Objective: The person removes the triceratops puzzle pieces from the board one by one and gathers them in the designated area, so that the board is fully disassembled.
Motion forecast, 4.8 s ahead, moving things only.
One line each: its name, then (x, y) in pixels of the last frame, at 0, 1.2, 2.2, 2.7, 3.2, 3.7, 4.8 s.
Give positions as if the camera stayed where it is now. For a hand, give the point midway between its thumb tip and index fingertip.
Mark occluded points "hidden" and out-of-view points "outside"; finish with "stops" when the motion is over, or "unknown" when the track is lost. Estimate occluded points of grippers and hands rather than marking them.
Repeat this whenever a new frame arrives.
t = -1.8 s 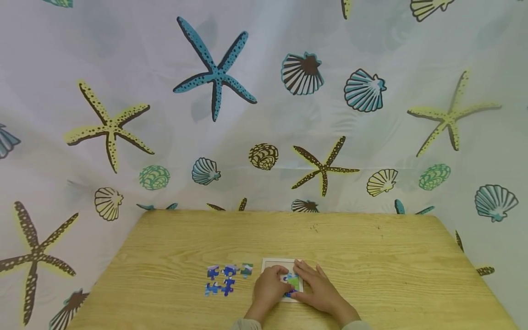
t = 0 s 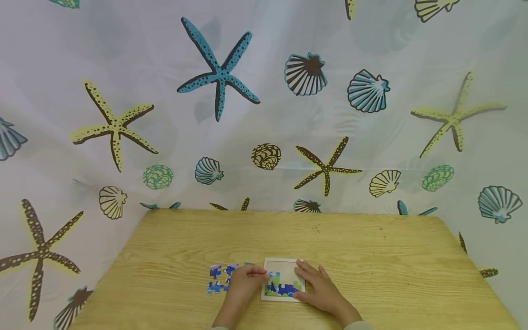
green and light blue puzzle piece: (273, 279) (246, 286) stops
left hand: (254, 264) (232, 270) (259, 273) (260, 275) (260, 276) (260, 275) (259, 270)

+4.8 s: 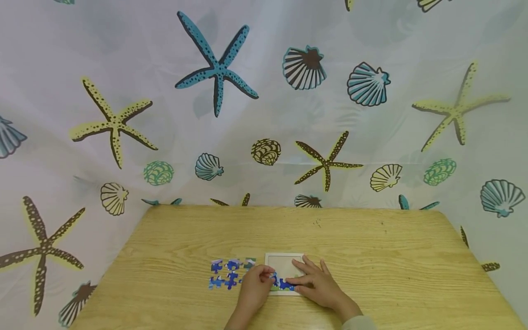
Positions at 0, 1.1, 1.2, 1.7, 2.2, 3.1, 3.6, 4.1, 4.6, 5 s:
blue puzzle corner piece with green edge: (273, 280) (219, 299) (215, 300) stops
left hand: (260, 265) (209, 279) (204, 281) (201, 283) (201, 281) (262, 271) (267, 272) stops

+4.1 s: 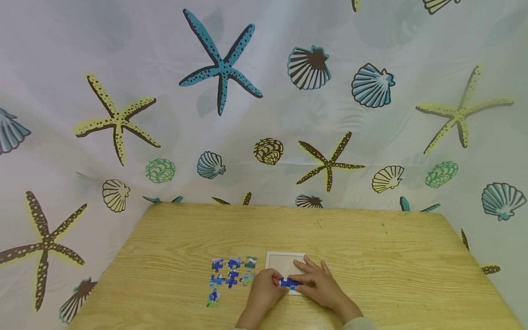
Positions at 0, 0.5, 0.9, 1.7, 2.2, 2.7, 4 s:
dark blue puzzle piece: (285, 283) (285, 283) (284, 283) (284, 283) (285, 283) (284, 282) (232, 295)
left hand: (270, 273) (271, 275) (271, 274) (270, 272) (266, 270) (263, 268) (214, 278)

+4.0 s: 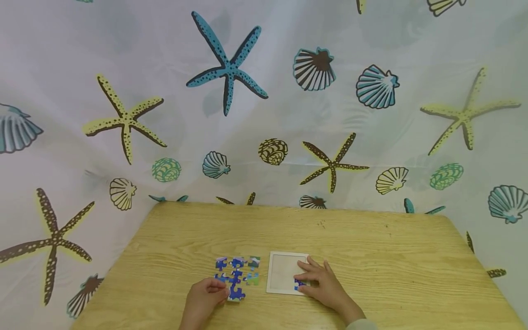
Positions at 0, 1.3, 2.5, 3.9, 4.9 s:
blue and green puzzle corner piece: (299, 284) (299, 284) (300, 283) (301, 283) (251, 291)
left hand: (218, 277) (244, 272) (284, 272) (281, 267) (239, 273)

